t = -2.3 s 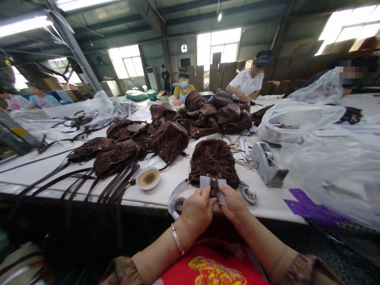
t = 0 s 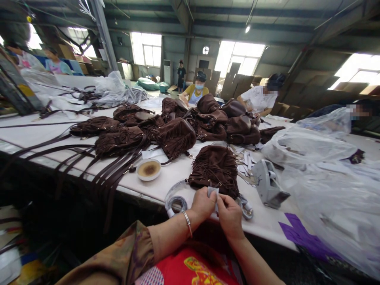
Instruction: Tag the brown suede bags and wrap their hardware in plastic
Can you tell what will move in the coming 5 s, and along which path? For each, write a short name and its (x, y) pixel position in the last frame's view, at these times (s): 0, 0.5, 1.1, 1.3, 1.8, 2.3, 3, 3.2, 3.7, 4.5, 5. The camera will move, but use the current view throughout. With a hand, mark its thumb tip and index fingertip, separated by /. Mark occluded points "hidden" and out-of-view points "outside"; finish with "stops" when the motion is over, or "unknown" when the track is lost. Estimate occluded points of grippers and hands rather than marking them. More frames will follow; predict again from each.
right hand: (217, 197)/(214, 197) (213, 205)/(209, 202) (222, 201)/(219, 204) (215, 188)/(215, 199) (218, 188)/(217, 198) (281, 180)/(280, 185) (285, 198)/(287, 203) (273, 205)/(275, 209) (210, 189)/(211, 196) (211, 193)/(214, 197) (216, 192)/(217, 196)

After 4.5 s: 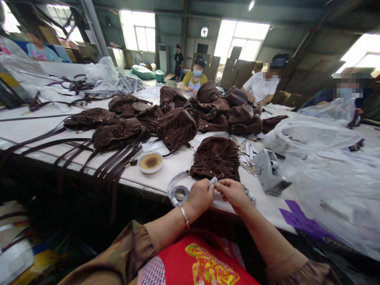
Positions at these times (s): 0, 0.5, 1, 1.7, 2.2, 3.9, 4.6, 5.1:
left hand: (212, 185)/(212, 190) (218, 182)/(217, 186) (220, 181)/(219, 189) (214, 191)/(216, 196) (218, 189)/(217, 195) (215, 188)/(215, 195) (211, 191)/(213, 196) (210, 192)/(211, 195)
right hand: (214, 184)/(218, 187) (220, 183)/(220, 187) (220, 181)/(218, 187) (213, 191)/(212, 198) unknown

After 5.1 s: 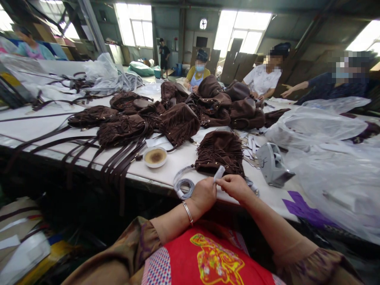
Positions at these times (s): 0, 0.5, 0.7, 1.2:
right hand: (215, 179)/(222, 189) (218, 181)/(222, 187) (217, 181)/(223, 186) (223, 180)/(222, 182)

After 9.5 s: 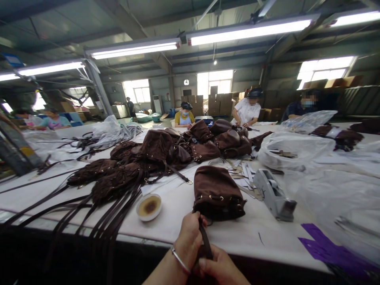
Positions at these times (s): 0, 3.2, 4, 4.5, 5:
brown bag strap with metal ring: (205, 239) hidden hidden (222, 238) (216, 219)
small white wrapping sheet: hidden hidden hidden (234, 248) (223, 238)
right hand: (201, 264)/(194, 255) (372, 218)/(361, 213) (339, 224)/(337, 227) (227, 225)/(227, 231) (227, 266)/(223, 263)

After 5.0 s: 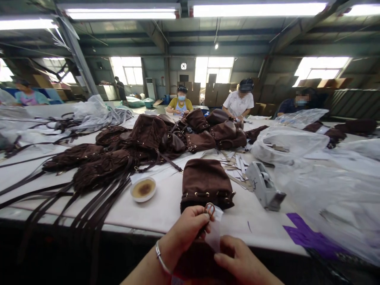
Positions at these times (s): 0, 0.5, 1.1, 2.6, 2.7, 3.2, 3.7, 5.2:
brown bag strap with metal ring: (209, 211) (212, 222) (211, 220) (209, 222) (209, 222) (212, 220) (218, 212) (194, 241)
small white wrapping sheet: (215, 230) (231, 215) (221, 223) (220, 216) (221, 215) (228, 208) (225, 208) (195, 237)
left hand: (211, 218)/(213, 221) (218, 218)/(214, 230) (216, 217)/(214, 231) (212, 220)/(212, 233) (213, 220)/(213, 233) (206, 231)/(205, 239) (210, 219)/(209, 234) (186, 244)/(193, 245)
right hand: (217, 256)/(213, 252) (232, 212)/(234, 219) (223, 216)/(216, 228) (221, 211)/(222, 221) (221, 211)/(222, 223) (221, 208)/(223, 222) (212, 217)/(220, 231) (200, 240)/(194, 234)

